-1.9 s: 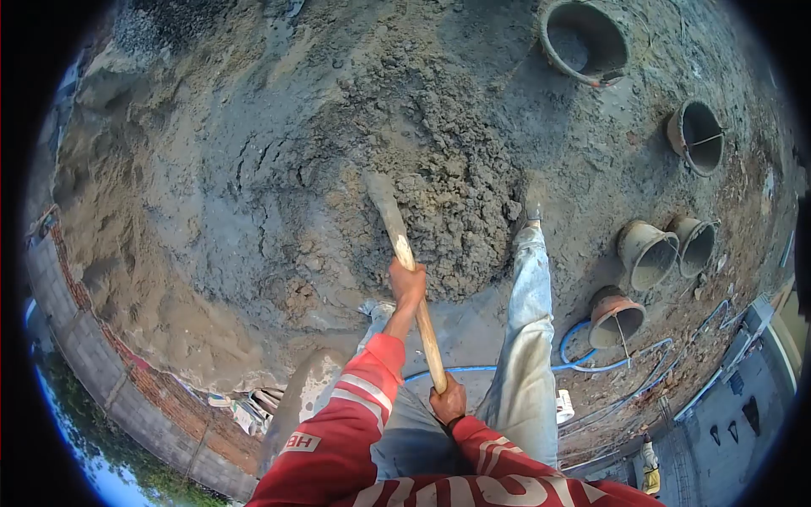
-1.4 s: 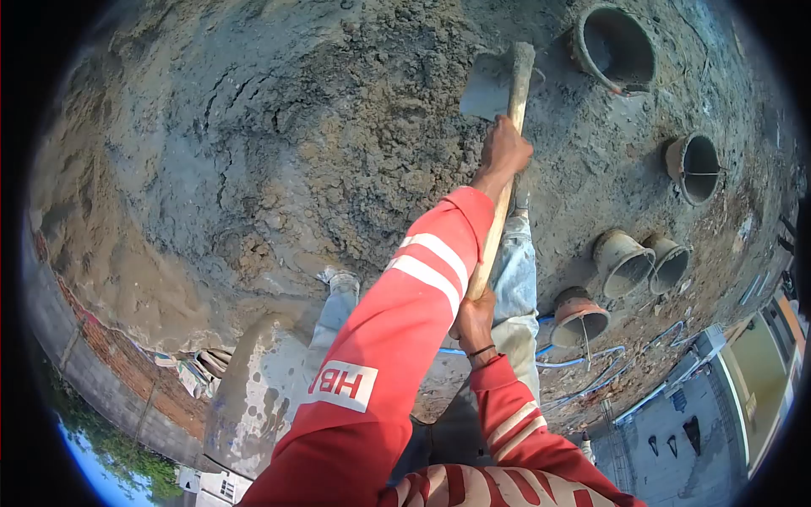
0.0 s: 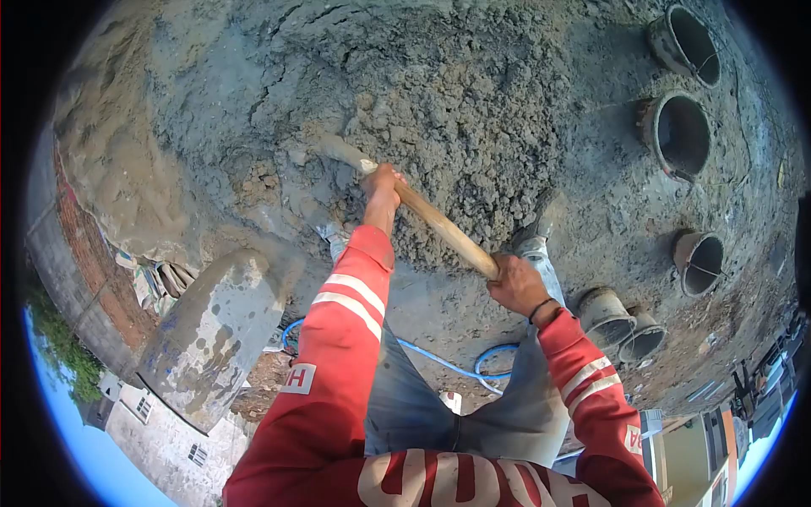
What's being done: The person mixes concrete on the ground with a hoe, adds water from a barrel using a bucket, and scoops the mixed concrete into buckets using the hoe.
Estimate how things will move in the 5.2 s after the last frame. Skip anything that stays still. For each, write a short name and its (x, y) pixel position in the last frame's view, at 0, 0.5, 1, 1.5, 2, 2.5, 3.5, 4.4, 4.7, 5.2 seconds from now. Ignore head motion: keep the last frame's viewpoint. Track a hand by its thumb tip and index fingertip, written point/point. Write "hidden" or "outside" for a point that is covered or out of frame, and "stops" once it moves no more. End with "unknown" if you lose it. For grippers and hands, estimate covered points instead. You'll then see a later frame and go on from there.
wooden-handled hoe: (408, 196) (454, 304) (353, 127) (431, 261) (469, 323) (465, 184) (419, 263) (427, 238) (323, 218) (426, 256)
left hand: (389, 161)/(389, 164) (455, 263)/(452, 268) (356, 77)/(353, 81) (438, 218)/(436, 224) (458, 292)/(456, 299) (476, 132)/(470, 137) (433, 226)/(430, 232) (424, 193)/(423, 200) (304, 174)/(304, 179) (404, 219)/(404, 222)
right hand: (493, 279)/(494, 264) (565, 379)/(567, 368) (402, 249)/(404, 234) (442, 363)/(449, 362) (585, 360)/(584, 352) (456, 304)/(458, 298) (416, 376)/(423, 371) (470, 347)/(472, 337) (407, 297)/(406, 284) (518, 325)/(516, 312)

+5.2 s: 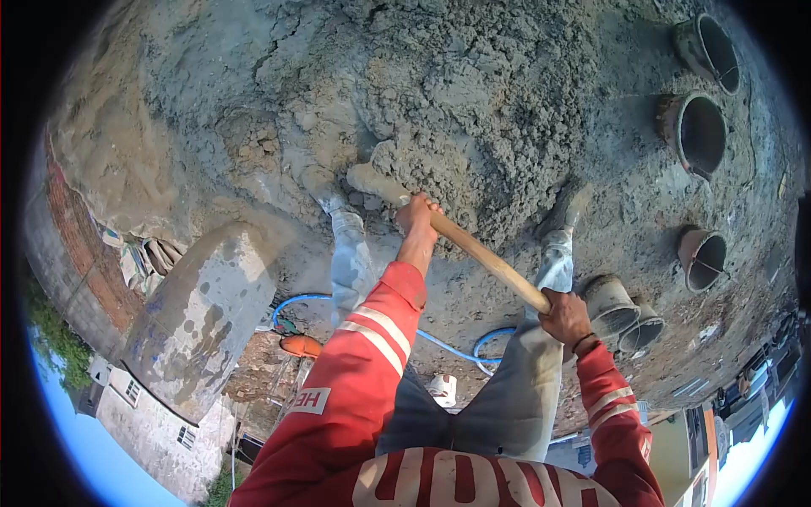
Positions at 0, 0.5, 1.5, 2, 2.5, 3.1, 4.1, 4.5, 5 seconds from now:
wooden-handled hoe: (450, 231) (477, 259) (434, 233) (414, 169) (499, 270) (515, 206) (443, 240) stops
left hand: (424, 189)/(424, 193) (469, 207)/(468, 212) (442, 203)/(433, 203) (411, 121)/(406, 128) (518, 252)/(514, 257) (502, 176)/(503, 183) (311, 404)/(315, 402) (300, 427)/(303, 425) (183, 413)/(187, 417)
right hand: (545, 308)/(543, 295) (538, 361)/(537, 353) (460, 353)/(462, 341) (433, 275)/(440, 264) (614, 324)/(613, 314) (600, 307)/(600, 292) (421, 356)/(427, 339) (336, 431)/(338, 424) (159, 407)/(157, 400)

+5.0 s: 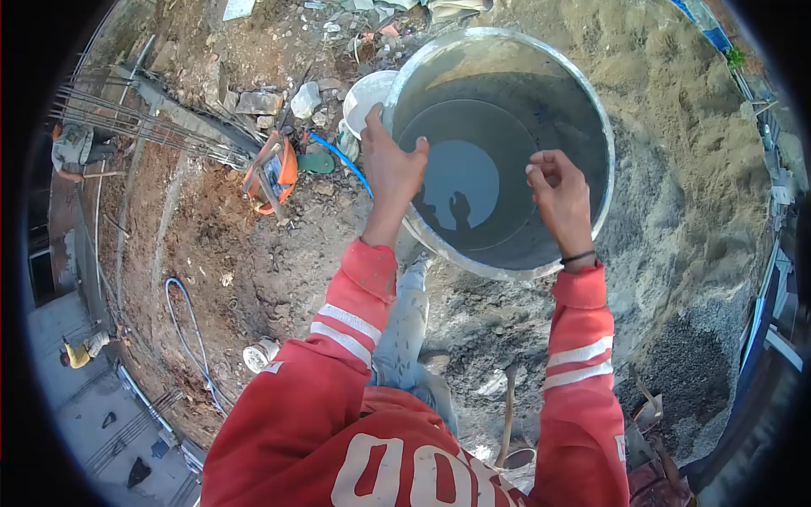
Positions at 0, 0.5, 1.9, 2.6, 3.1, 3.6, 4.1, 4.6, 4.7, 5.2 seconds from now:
small white paint bucket with red label: (261, 356) (261, 356) (261, 356) (289, 300) (489, 146) (464, 172) (503, 133) (473, 385) (444, 405) (420, 407)
left hand: (416, 134)/(375, 104) (390, 149)/(379, 109) (273, 352)/(263, 359) (270, 340)/(271, 335) (389, 158)/(346, 117) (413, 149)/(387, 110) (412, 153)/(392, 118) (371, 121)/(361, 126) (363, 178)/(357, 171) (337, 364)/(340, 347)
right hand: (529, 171)/(534, 165) (451, 206)/(459, 201) (380, 344)/(383, 345) (266, 305)/(272, 276) (540, 157)/(539, 108) (471, 156)/(481, 139) (624, 215)/(634, 198) (495, 441)/(505, 443) (473, 449)/(482, 450) (472, 431)/(471, 432)

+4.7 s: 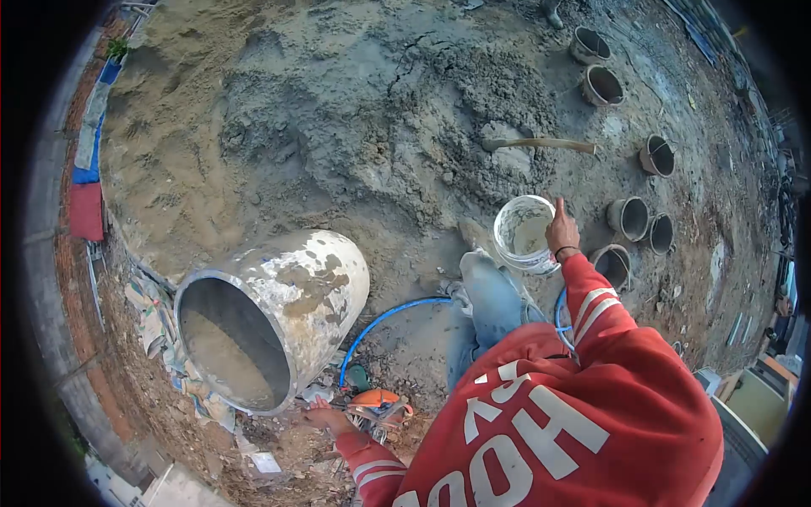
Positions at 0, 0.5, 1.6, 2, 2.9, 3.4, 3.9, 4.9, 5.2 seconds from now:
wooden-handled hoe: (540, 143) (540, 143) (540, 143) (535, 152) (521, 140) (514, 141) (509, 122) (521, 158) (547, 113)
small white paint bucket with red label: (528, 234) (561, 219) (346, 297) (226, 355) hidden hidden hidden hidden hidden
left hand: (302, 404)/(304, 402) (472, 380)/(457, 377) (350, 318)/(314, 313) (220, 370)/(221, 386) (537, 117)/(533, 120) (523, 120)/(522, 122) (532, 106)/(529, 106) (534, 151)/(527, 152) (569, 103)/(566, 102)
right hand: (554, 218)/(555, 203) (567, 177)/(570, 176) (530, 157)/(522, 129) (570, 172)/(572, 166) (568, 188)/(569, 184) (538, 162)/(539, 162) (538, 173)/(536, 170) (539, 177)/(540, 179) (558, 140)/(558, 139)

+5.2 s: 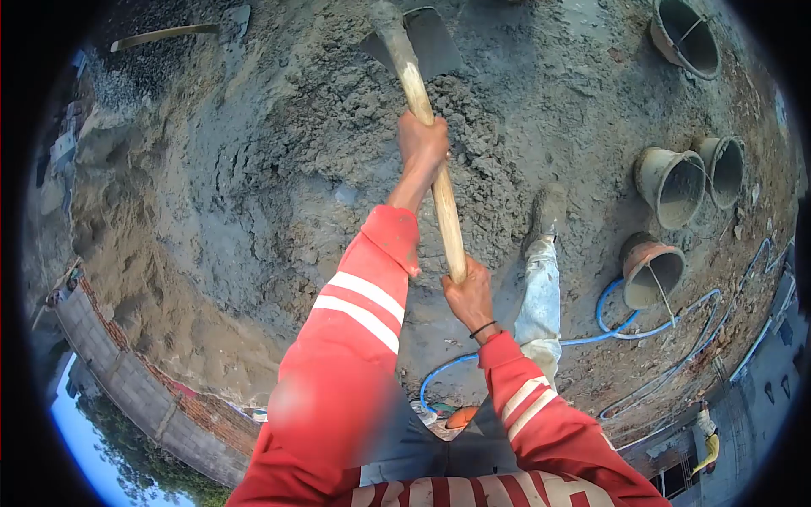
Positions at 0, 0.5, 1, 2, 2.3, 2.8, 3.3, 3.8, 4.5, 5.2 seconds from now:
wooden-handled hoe: (431, 139) (425, 176) (336, 250) (444, 314) (449, 351) (377, 205) (402, 252) (435, 323) (389, 248) (418, 285)
left hand: (441, 118)/(434, 119) (436, 147)/(436, 154) (347, 241)/(341, 241) (429, 281)/(428, 285) (441, 320)/(437, 329) (374, 155)/(374, 160) (409, 211)/(411, 216) (421, 285)/(420, 291) (390, 215)/(389, 219) (414, 257)/(414, 261)
right hand: (449, 273)/(451, 260) (422, 282)/(428, 276) (406, 361)/(406, 344) (557, 384)/(559, 373) (579, 395)/(579, 388) (419, 309)/(424, 298) (415, 336)/(427, 323) (556, 398)/(556, 384) (443, 341)/(445, 333) (501, 348)/(502, 333)

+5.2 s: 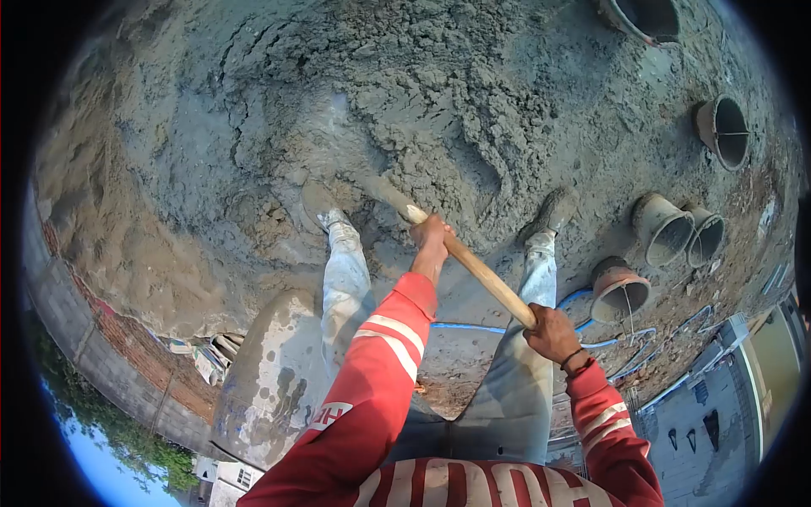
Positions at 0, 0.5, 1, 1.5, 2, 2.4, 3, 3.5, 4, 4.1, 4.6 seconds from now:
wooden-handled hoe: (450, 243) (480, 305) (471, 335) (468, 177) (522, 179) (439, 249) (377, 136) (436, 246) (488, 275) (485, 291) (466, 164)
left hand: (437, 211)/(438, 215) (464, 274)/(462, 277) (469, 293)/(465, 297) (463, 137)/(461, 140) (533, 134)/(530, 138) (451, 206)/(448, 212) (380, 99)/(379, 106) (435, 198)/(435, 202) (496, 246)/(489, 251) (499, 261)/(492, 266) (472, 116)/(468, 121)
right hand: (527, 328)/(530, 313) (572, 349)/(571, 337) (541, 415)/(545, 407) (498, 297)/(499, 283) (490, 291)/(497, 278) (446, 364)/(454, 353) (418, 270)/(425, 256) (455, 353)/(464, 344) (565, 351)/(569, 341) (563, 371)/(566, 362) (479, 278)/(487, 258)

